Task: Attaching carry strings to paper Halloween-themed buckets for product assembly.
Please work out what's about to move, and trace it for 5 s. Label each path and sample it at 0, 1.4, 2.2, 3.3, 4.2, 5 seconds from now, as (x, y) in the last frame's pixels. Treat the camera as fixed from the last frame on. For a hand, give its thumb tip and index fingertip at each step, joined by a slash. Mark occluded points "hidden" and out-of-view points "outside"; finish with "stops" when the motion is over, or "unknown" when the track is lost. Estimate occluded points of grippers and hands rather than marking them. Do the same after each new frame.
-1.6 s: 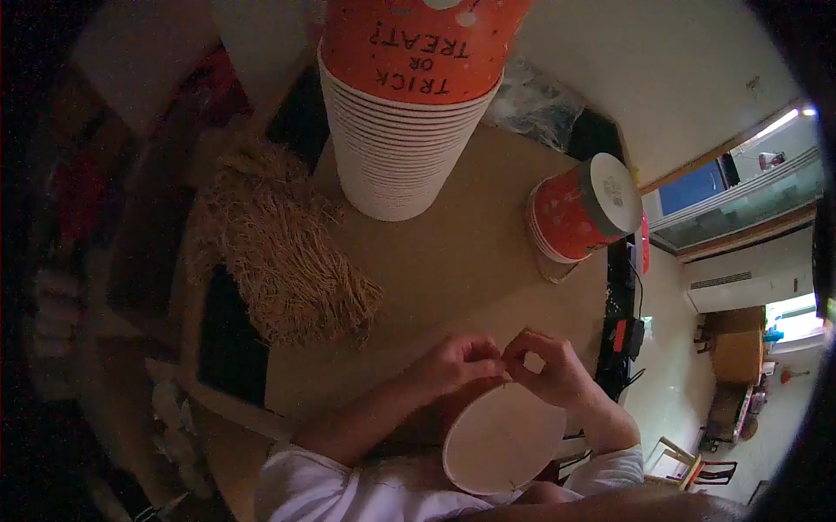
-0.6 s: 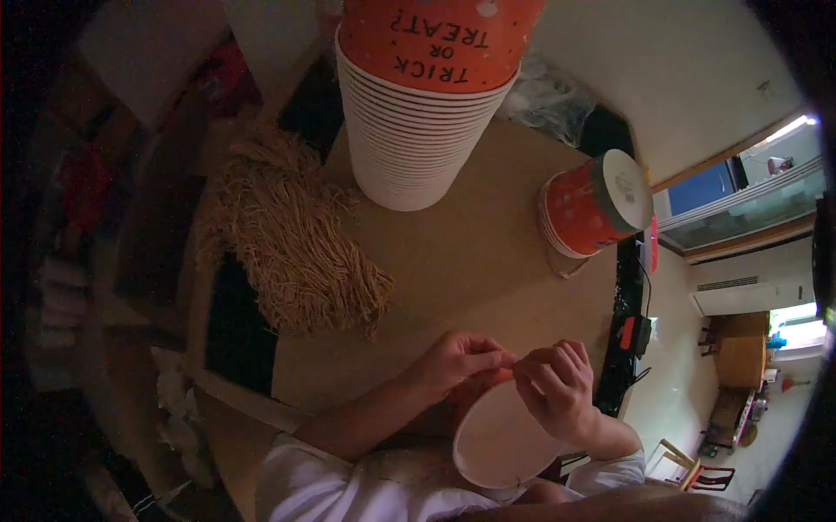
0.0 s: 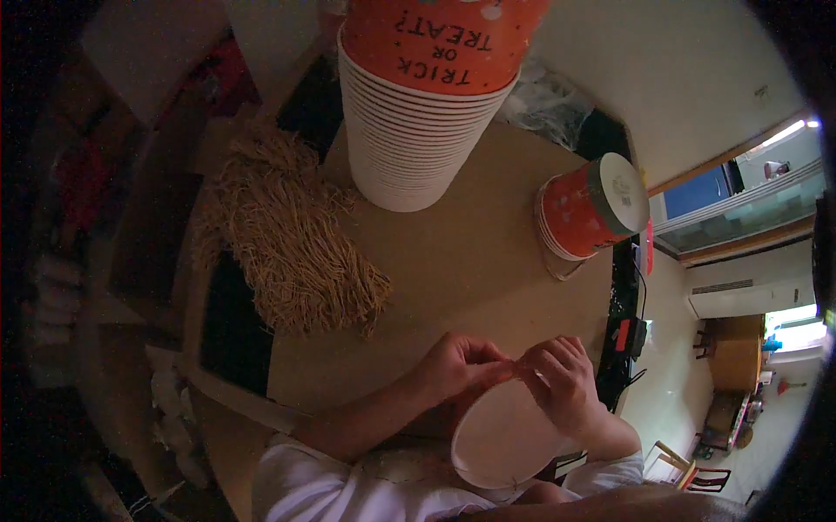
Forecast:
tan carry string: (515, 368) (511, 364) (508, 361) (510, 359) (501, 356) (500, 362)
left hand: (507, 365)/(508, 368) (503, 364)/(505, 349) (498, 357)/(494, 347) (501, 364)/(498, 352) (492, 349)/(494, 344) (496, 363)/(497, 335)
right hand: (523, 374)/(527, 366) (517, 365)/(517, 360) (522, 357)/(519, 354) (520, 357)/(518, 349) (511, 365)/(508, 361) (509, 362)/(507, 360)

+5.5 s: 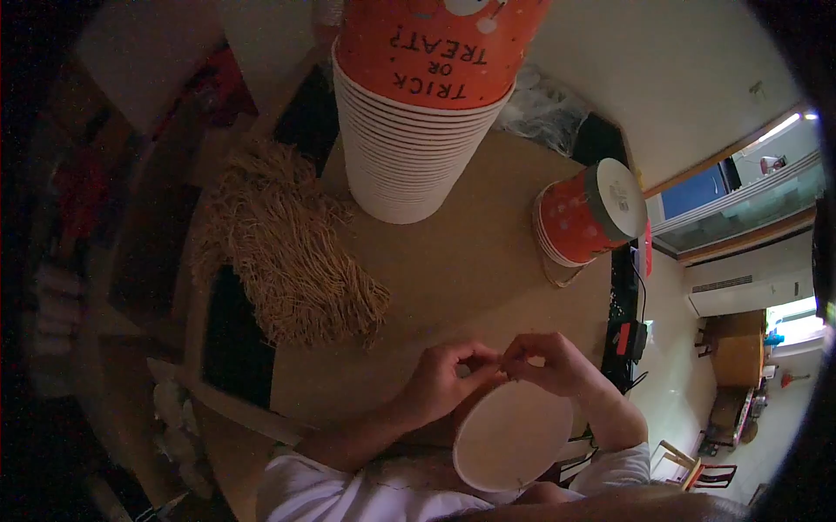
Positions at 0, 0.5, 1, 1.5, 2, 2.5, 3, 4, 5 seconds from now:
tan carry string: (503, 369) (491, 395) (487, 402) (488, 404) (487, 407) (489, 408) (492, 402) (495, 391) (491, 401)
left hand: (495, 370)/(494, 356) (495, 372)/(493, 366) (493, 371)/(494, 363) (493, 369)/(490, 364) (494, 368)/(489, 364) (497, 369)/(491, 363) (494, 369)/(490, 358) (493, 363)/(492, 358) (490, 365)/(492, 333)

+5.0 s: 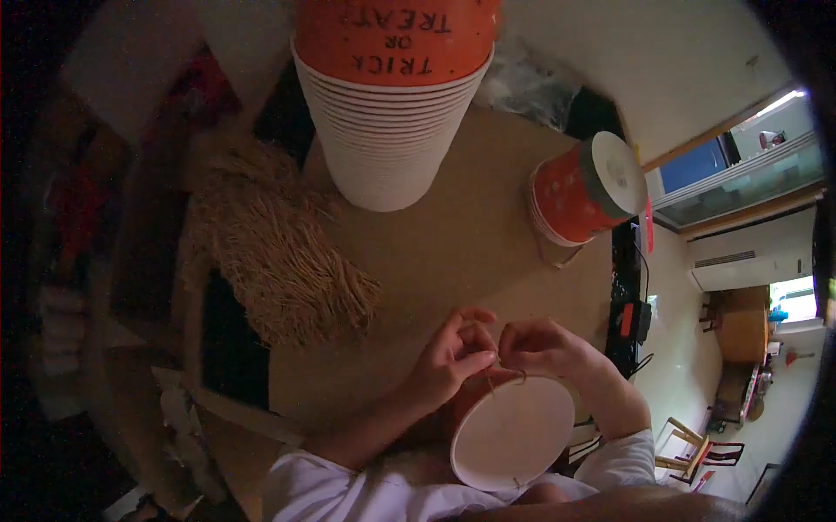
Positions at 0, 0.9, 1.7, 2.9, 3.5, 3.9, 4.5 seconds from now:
orange Halloween paper bucket: (509, 428) (507, 434) (502, 431) (497, 437) (497, 442) (498, 411) (512, 394)
tan carry string: (492, 391) (491, 406) (495, 399) (500, 402) (494, 408) (497, 379) (502, 358)
left hand: (490, 354)/(491, 321) (490, 356)/(489, 348) (487, 360)/(486, 354) (485, 362)/(478, 359) (484, 349)/(476, 347) (510, 332)/(511, 325) (512, 320)/(512, 321)
right hand: (512, 359)/(510, 361) (515, 380)/(513, 368) (503, 373)/(505, 360) (508, 384)/(508, 373) (522, 390)/(523, 376) (525, 372)/(528, 363) (540, 361)/(542, 351)

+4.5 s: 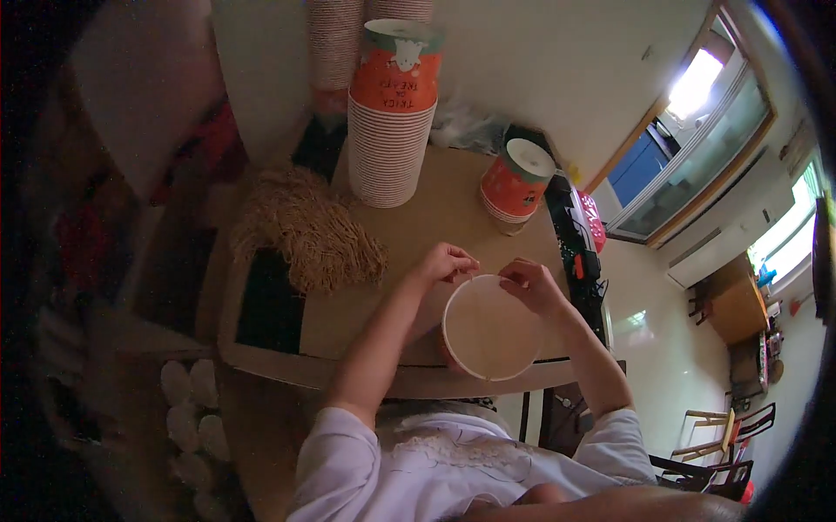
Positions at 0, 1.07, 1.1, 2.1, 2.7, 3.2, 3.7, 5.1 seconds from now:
orange Halloween paper bucket: (491, 328) (493, 321) (493, 319) (500, 354) (501, 348) (491, 332) (497, 331) (556, 191)
tan carry string: (475, 300) (468, 279) (470, 275) (503, 311) (512, 296) (533, 305) hidden hidden
left hand: (474, 263)/(475, 268) (492, 264)/(490, 267) (493, 263)/(492, 267) (494, 295)/(490, 292) (497, 286)/(491, 281) (466, 284)/(456, 290) (491, 305)/(497, 293) (498, 270)/(497, 242)
right hand: (503, 285)/(502, 278) (515, 283)/(515, 276) (515, 284)/(515, 275) (510, 310)/(507, 316) (523, 307)/(526, 296) (532, 312)/(536, 299) (519, 288)/(514, 283) (604, 205)/(599, 182)

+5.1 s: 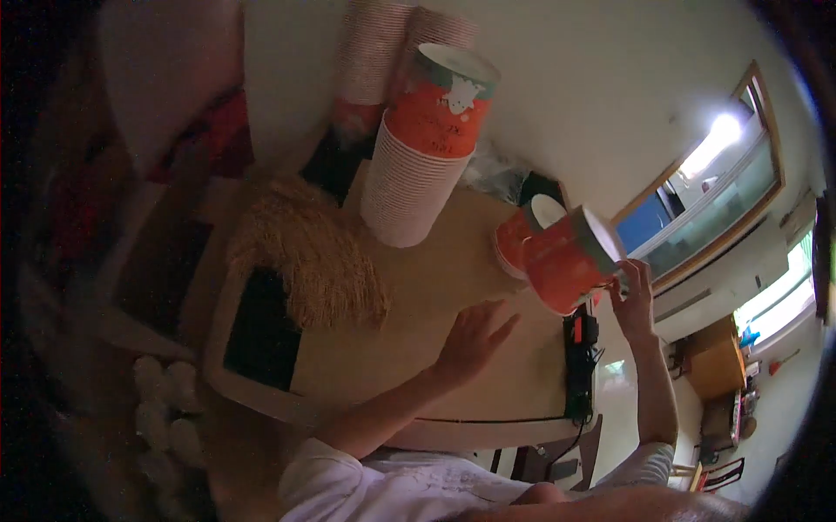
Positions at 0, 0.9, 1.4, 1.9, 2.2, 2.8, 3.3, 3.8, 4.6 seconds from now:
orange Halloween paper bucket: (572, 260) (549, 222) (537, 230) stops
left hand: (508, 339)/(512, 312) (495, 305)/(497, 281) (495, 306)/(495, 285) (497, 307)/(498, 285) (498, 307)/(497, 288) (490, 316)/(489, 298) (471, 347)/(471, 329) (471, 347)/(470, 330) (437, 214)/(435, 192)
right hand: (619, 286)/(620, 264) (588, 243)/(584, 224) (574, 251)/(569, 232) (572, 253)/(567, 235) (567, 254)/(560, 237) (562, 261)/(554, 237) (497, 295)/(501, 276) (510, 298)/(517, 282) (494, 75)/(488, 42)

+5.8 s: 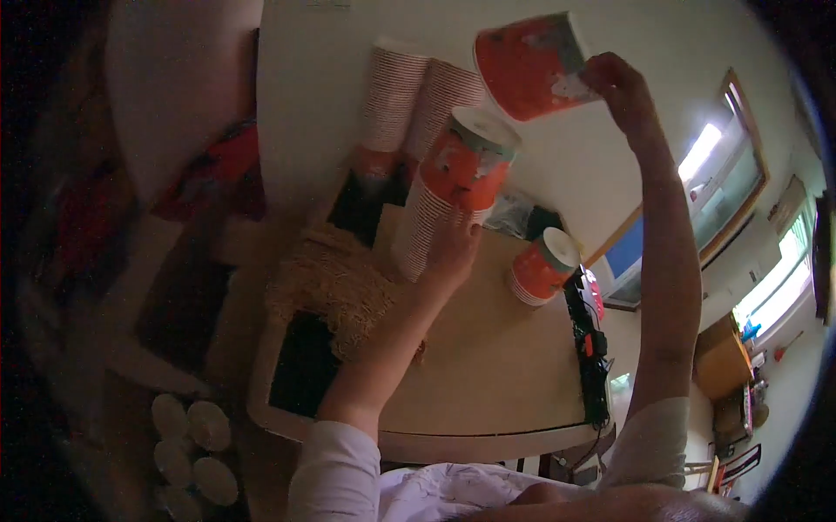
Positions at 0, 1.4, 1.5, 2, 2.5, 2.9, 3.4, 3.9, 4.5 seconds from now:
orange Halloween paper bucket: (536, 67) (505, 392) (511, 388) (526, 397) (517, 404) (516, 401) (515, 409) (544, 397) (515, 402)
left hand: (473, 237)/(473, 223) (479, 450)/(504, 438) (494, 440)/(519, 427) (536, 429)/(554, 412) (535, 430)/(545, 414) (537, 432)/(548, 417) (532, 422)/(543, 407) (547, 426)/(565, 409) (514, 364)/(510, 354)
right hand: (587, 80)/(584, 76) (566, 415)/(570, 400) (562, 416)/(567, 407) (553, 430)/(562, 428) (559, 426)/(562, 416) (554, 423)/(556, 414) (562, 398)/(562, 396) (605, 314)/(606, 307) (564, 371)/(559, 357)

